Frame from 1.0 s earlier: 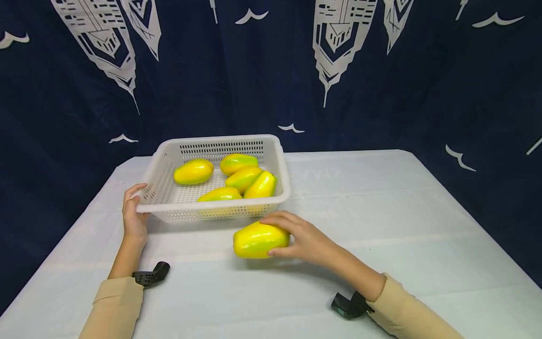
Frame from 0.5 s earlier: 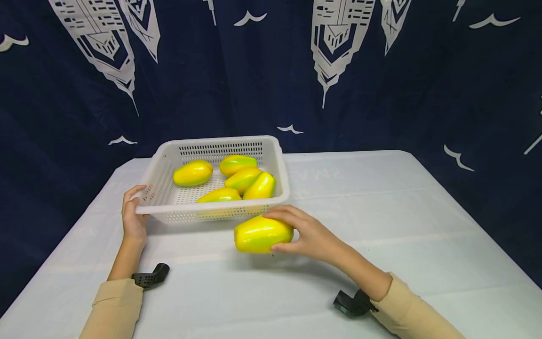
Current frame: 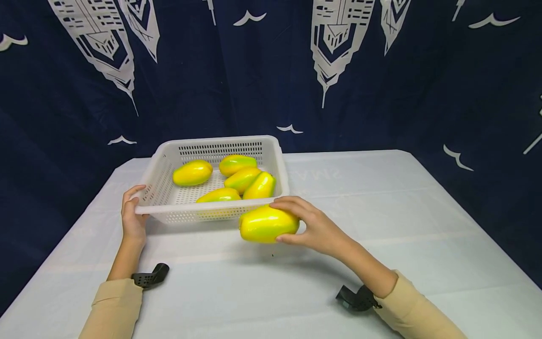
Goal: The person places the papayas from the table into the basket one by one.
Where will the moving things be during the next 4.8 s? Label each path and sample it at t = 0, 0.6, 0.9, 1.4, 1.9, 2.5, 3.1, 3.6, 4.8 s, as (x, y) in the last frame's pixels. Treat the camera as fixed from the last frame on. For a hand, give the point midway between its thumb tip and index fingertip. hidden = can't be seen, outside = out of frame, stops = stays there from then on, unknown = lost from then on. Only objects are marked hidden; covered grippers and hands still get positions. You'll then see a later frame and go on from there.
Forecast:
yellow-green papaya: (269, 224) (274, 215) (276, 211) (282, 204) (283, 201) (278, 188) (263, 184) (258, 182) (253, 187)
right hand: (280, 223) (285, 215) (288, 210) (293, 203) (294, 200) (288, 187) (272, 181) (267, 179) (261, 186)

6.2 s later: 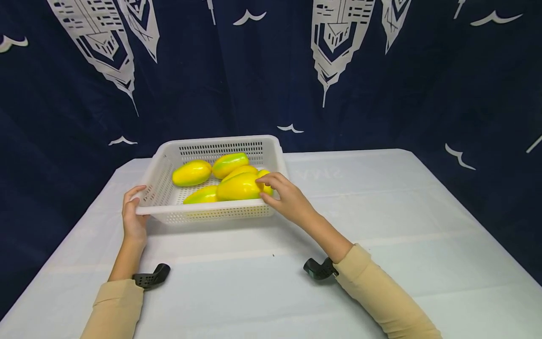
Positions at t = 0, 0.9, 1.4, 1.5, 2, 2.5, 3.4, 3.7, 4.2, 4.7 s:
right hand: (265, 189) (281, 179) (294, 172) (296, 171) (309, 169) (323, 167) (347, 164) (345, 167) (343, 171) unknown

